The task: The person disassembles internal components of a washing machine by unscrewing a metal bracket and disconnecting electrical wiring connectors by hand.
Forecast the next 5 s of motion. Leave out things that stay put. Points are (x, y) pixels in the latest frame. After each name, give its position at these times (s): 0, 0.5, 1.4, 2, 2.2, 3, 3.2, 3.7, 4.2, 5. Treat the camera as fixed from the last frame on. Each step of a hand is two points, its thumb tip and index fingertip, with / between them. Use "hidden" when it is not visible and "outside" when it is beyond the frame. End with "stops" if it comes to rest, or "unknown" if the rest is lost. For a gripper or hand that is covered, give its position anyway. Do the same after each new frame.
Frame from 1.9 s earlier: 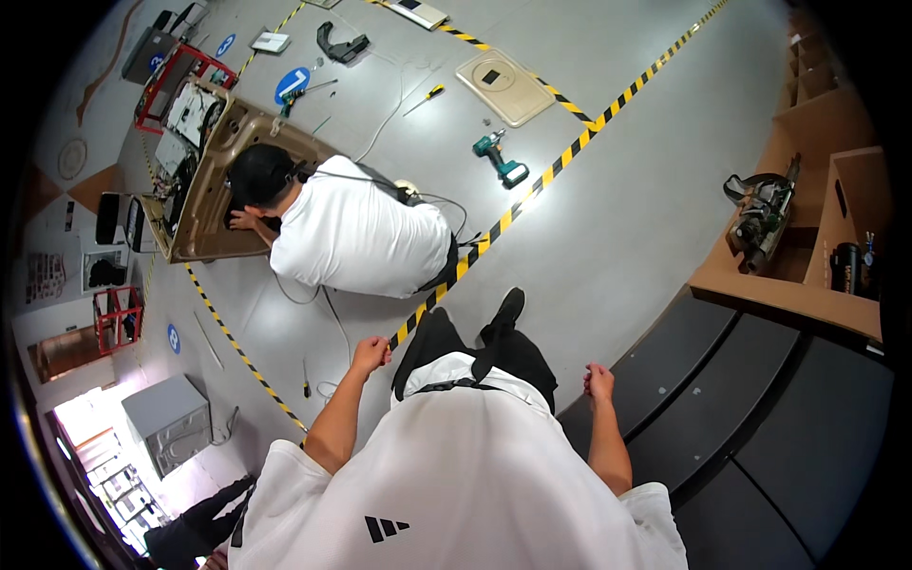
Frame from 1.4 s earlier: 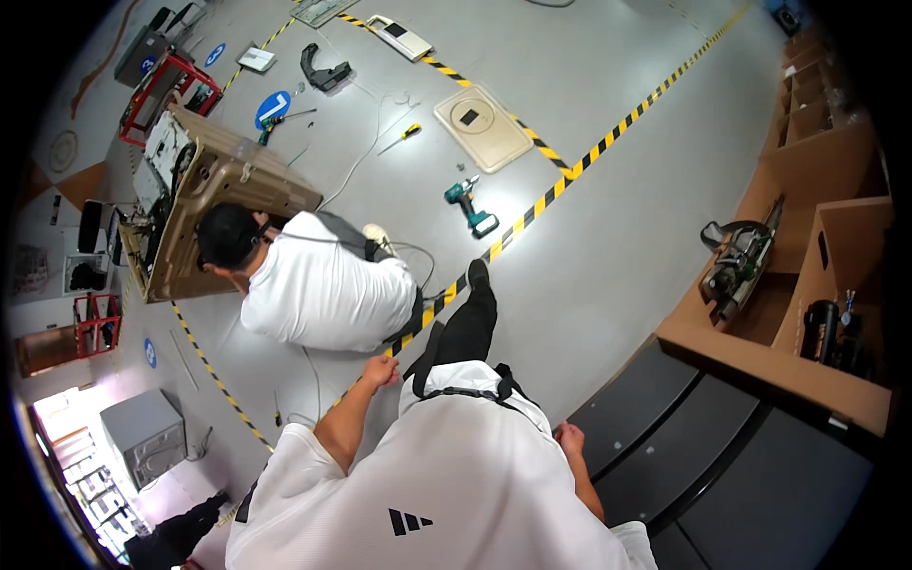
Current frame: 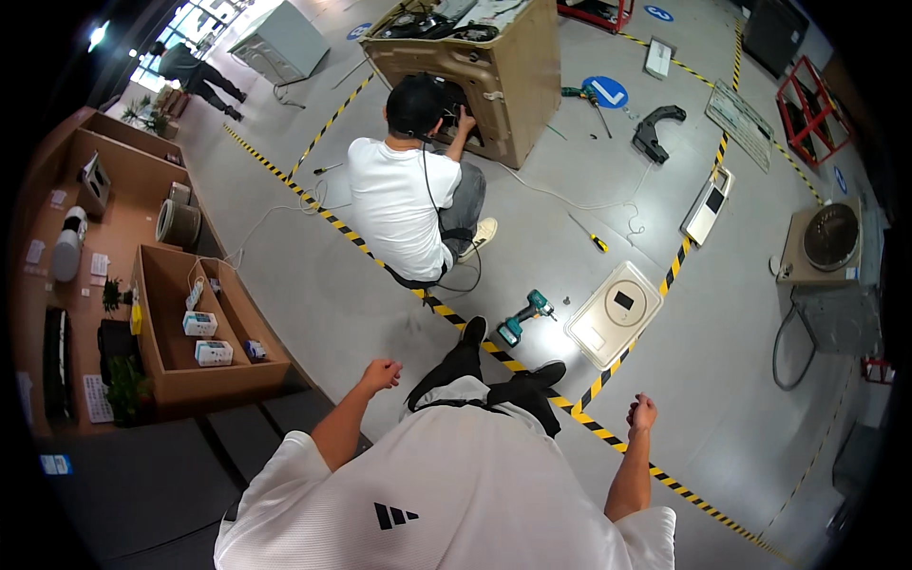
left hand: (401, 364)/(400, 372) (429, 322)/(431, 329) (380, 349)/(385, 354) (377, 346)/(381, 352) (376, 342)/(380, 349) (379, 345)/(383, 351) (378, 344)/(383, 350) (378, 344)/(382, 350) (378, 343)/(382, 349) (407, 333)/(409, 339)
right hand: (643, 393)/(636, 397) (585, 436)/(580, 439) (553, 394)/(550, 402) (546, 390)/(542, 397) (543, 398)/(539, 406) (540, 387)/(537, 394) (539, 387)/(534, 393) (536, 389)/(532, 395) (538, 390)/(534, 396) (564, 428)/(558, 433)

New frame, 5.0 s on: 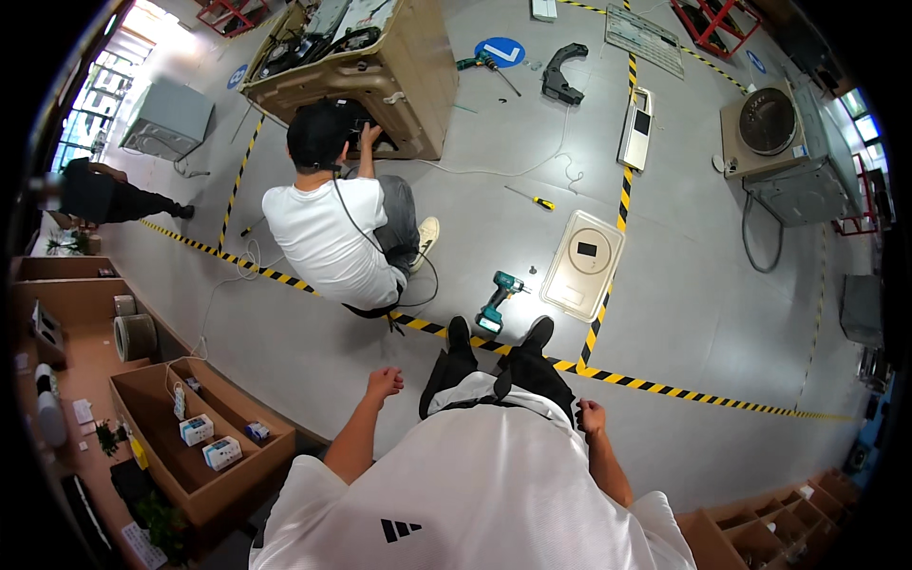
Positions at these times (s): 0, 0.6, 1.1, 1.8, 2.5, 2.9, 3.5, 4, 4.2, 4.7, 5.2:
left hand: (397, 369)/(401, 373) (432, 369)/(434, 375) (439, 316)/(439, 325) (455, 166)/(460, 175) (521, 109)/(526, 118) (535, 101)/(541, 110) (451, 2)/(441, 6) outside outside outside outside
right hand: (581, 399)/(576, 405) (635, 362)/(630, 368) (639, 346)/(633, 353) (655, 172)/(652, 183) (649, 74)/(650, 80) (643, 60)/(645, 64) (582, 0)/(585, 6) outside/(568, 1) outside outside outside

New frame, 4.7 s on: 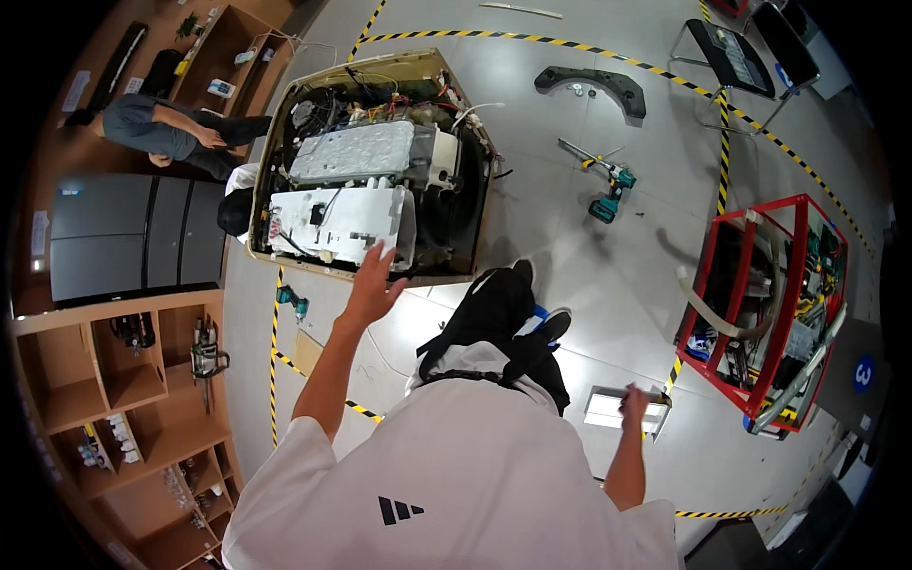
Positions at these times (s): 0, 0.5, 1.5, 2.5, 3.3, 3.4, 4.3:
left hand: (402, 281)/(394, 250) (465, 200)/(458, 179) (487, 262)/(474, 252) (471, 239)/(471, 229) (464, 246)/(460, 236) (465, 245)/(462, 236) (460, 258)/(462, 253)
right hand: (632, 382)/(626, 386) (640, 357)/(633, 366) (685, 205)/(689, 211) (612, 197)/(619, 211) (623, 208)/(631, 207) (612, 208)/(621, 212) (618, 240)/(622, 251)

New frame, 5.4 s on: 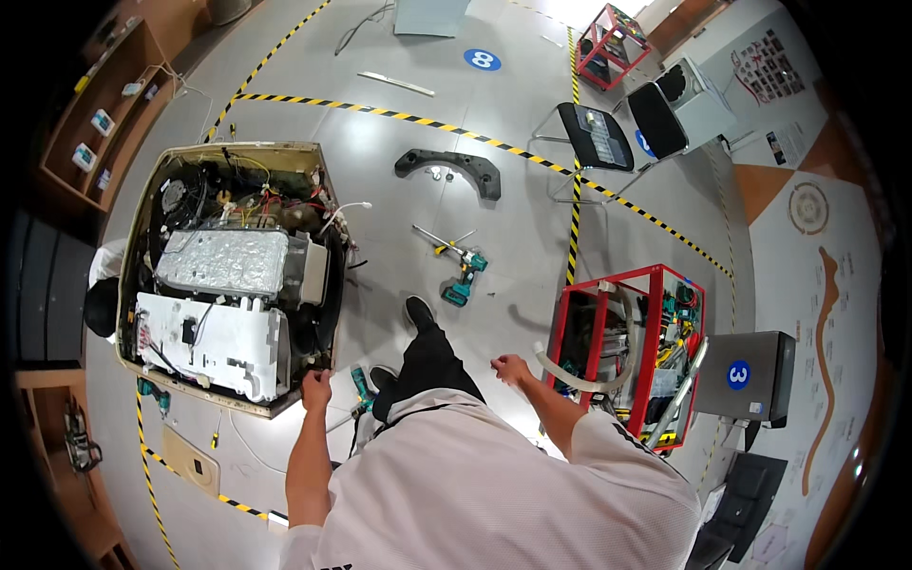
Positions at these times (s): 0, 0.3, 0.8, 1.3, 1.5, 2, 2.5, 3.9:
left hand: (327, 370)/(322, 376) (334, 356)/(333, 360) (318, 354)/(322, 354) (334, 422)/(338, 426) (342, 452)/(348, 457) (339, 457)/(346, 459) (348, 460)/(355, 463) (354, 381)/(353, 384)
right hand: (492, 361)/(493, 367) (496, 363)/(497, 370) (484, 361)/(487, 369) (513, 319)/(492, 325) (511, 317)/(509, 320) (476, 355)/(476, 353) (480, 356)/(481, 357) (560, 344)/(554, 345)

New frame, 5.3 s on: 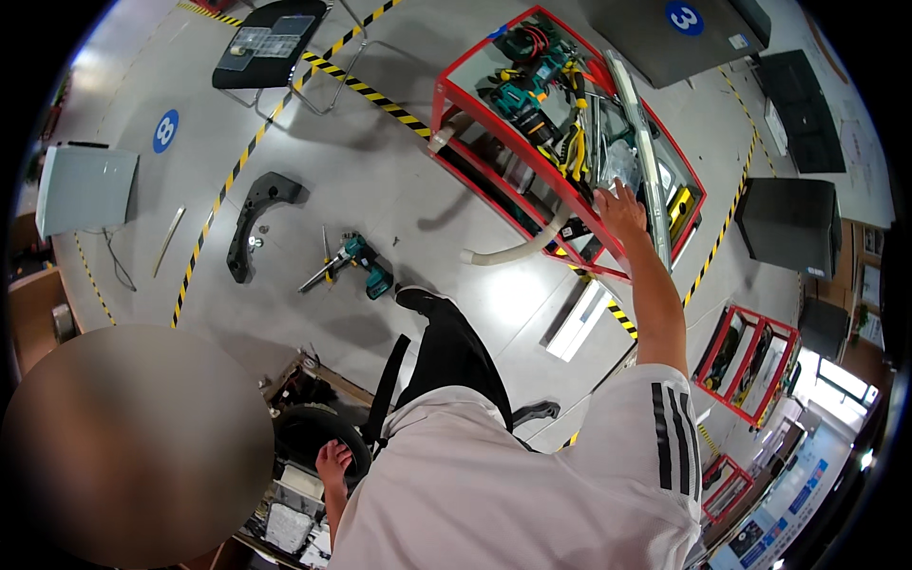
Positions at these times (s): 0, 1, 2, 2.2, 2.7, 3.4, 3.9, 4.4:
left hand: (329, 442)/(336, 441) (472, 449)/(477, 441) (543, 437)/(544, 427) (523, 457)/(525, 448) (531, 463)/(535, 455) (488, 515)/(493, 510) (435, 507)/(432, 507) (438, 489)/(435, 489)
right hand: (598, 197)/(601, 188) (401, 156)/(404, 152) (414, 292)/(422, 280) (457, 265)/(461, 257) (488, 332)/(492, 326) (387, 413)/(385, 399) (453, 488)/(458, 479) (436, 507)/(444, 504)

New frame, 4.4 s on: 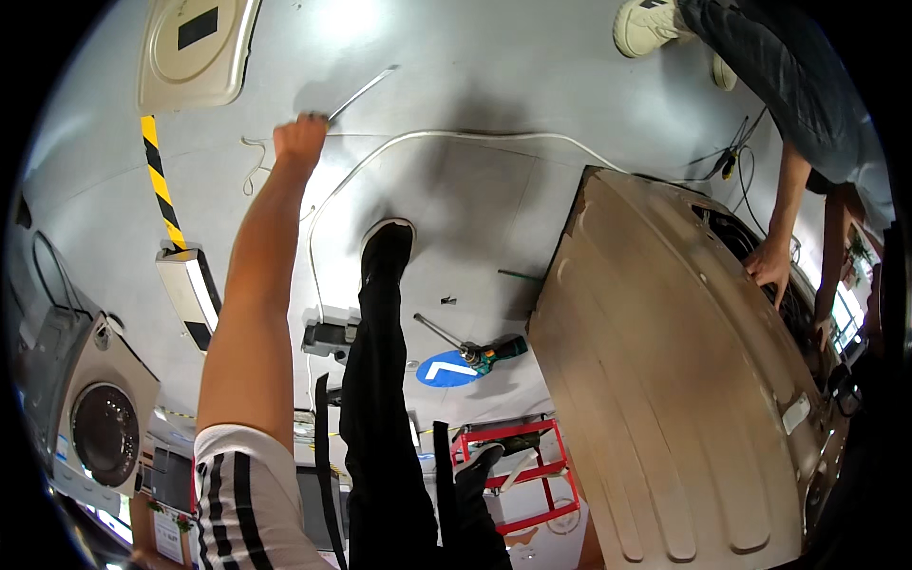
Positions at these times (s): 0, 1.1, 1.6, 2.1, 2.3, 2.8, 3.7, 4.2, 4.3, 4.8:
yellow and black screwdriver: (335, 114) outside (594, 552) (629, 524) (635, 518) (650, 495) (657, 488) stops
left hand: (316, 135)/(319, 120) outside/(563, 569) (587, 555)/(583, 547) (641, 512)/(637, 505) (646, 505)/(644, 496) (662, 483)/(658, 476) (669, 475)/(665, 468) stops
right hand: (541, 533)/(535, 536) (542, 549)/(542, 540) (577, 553)/(573, 550) (616, 534)/(618, 523) (627, 527)/(628, 516) (643, 499)/(645, 489) (645, 489)/(649, 480) stops

